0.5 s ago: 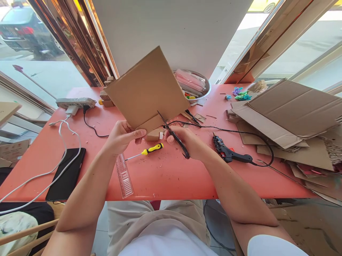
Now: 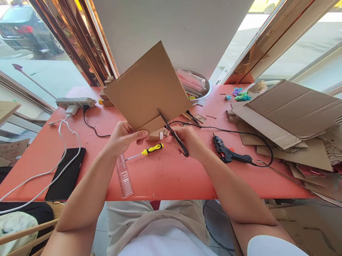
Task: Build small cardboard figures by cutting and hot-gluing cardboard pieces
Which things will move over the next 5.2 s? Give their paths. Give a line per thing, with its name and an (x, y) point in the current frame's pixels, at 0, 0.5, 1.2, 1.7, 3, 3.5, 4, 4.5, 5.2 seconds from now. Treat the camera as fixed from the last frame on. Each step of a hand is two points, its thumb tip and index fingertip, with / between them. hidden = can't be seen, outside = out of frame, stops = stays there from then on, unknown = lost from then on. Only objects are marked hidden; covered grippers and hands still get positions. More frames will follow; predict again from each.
black scissors: (173, 134) (177, 132) (208, 113) (203, 118) (200, 121) (184, 133) (183, 132) (187, 133) (187, 132)
large cardboard sheet: (149, 90) (136, 77) (157, 95) (161, 90) (163, 92) (161, 89) (161, 93) (165, 96) (165, 94)
small cardboard template strip: (151, 125) (146, 116) (154, 128) (149, 123) (151, 124) (136, 116) (136, 117) (141, 120) (142, 120)
left hand: (156, 137)/(144, 138) (152, 127)/(141, 132) (157, 136)/(145, 138) (149, 126)/(141, 132) (149, 127)/(143, 132) (138, 114)/(129, 120) (137, 111)/(129, 119) (143, 115)/(131, 125) (141, 114)/(135, 120)
right hand: (155, 136)/(170, 142) (169, 138)/(170, 142) (193, 112)/(187, 116) (174, 118)/(186, 123) (172, 119)/(180, 125) (158, 130)/(165, 136) (155, 133)/(168, 135) (156, 130)/(167, 135) (159, 127)/(172, 132)

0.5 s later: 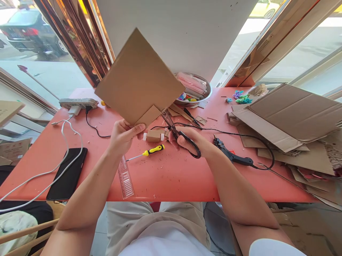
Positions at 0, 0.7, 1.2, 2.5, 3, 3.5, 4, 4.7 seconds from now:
black scissors: (178, 134) (209, 115) (204, 120) (201, 123) (185, 134) (184, 134) (188, 135) (188, 133)
large cardboard sheet: (139, 80) (159, 97) (163, 92) (165, 94) (163, 92) (162, 95) (167, 98) (167, 96)
small cardboard template strip: (148, 117) (155, 130) (150, 124) (153, 125) (138, 118) (138, 118) (143, 121) (144, 122)
left hand: (154, 128)/(143, 133) (158, 137)/(147, 139) (151, 127)/(143, 133) (150, 128)/(144, 133) (140, 115)/(131, 121) (139, 112)/(131, 120) (144, 116)/(133, 126) (143, 116)/(136, 121)
right hand: (171, 139)/(171, 143) (195, 114)/(188, 118) (175, 120)/(187, 125) (174, 120)/(181, 126) (160, 131)/(166, 137) (156, 134)/(169, 136) (157, 132)/(168, 136) (161, 129)/(173, 134)

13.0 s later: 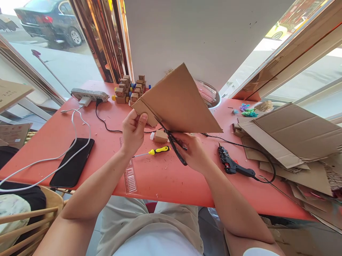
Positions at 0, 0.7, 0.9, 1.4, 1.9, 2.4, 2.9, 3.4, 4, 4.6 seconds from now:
black scissors: (172, 140) (173, 137) (172, 137) (173, 136) (174, 136) (175, 135) (173, 133) (175, 134) (184, 136) (197, 131)
large cardboard sheet: (178, 103) (180, 102) (179, 98) (184, 104) (188, 106) (188, 104) (190, 105) (194, 108) (216, 113) (218, 111)
small cardboard template strip: (145, 113) (146, 113) (145, 113) (149, 115) (154, 119) (155, 120) (155, 122) (160, 124) (176, 127) (188, 116)
left hand: (148, 112)/(145, 118) (149, 114)/(146, 121) (147, 113)/(145, 121) (153, 116)/(149, 121) (157, 118)/(152, 124) (159, 120)/(155, 126) (159, 121)/(156, 126) (163, 123)/(158, 129) (182, 126)/(170, 133) (195, 115)/(182, 118)
right hand: (163, 139)/(166, 148) (166, 137)/(165, 144) (166, 138)/(163, 141) (167, 136)/(167, 143) (166, 139)/(168, 142) (165, 139)/(171, 143) (166, 136)/(174, 142) (169, 137)/(178, 142) (175, 137)/(181, 142) (185, 126)/(191, 133)

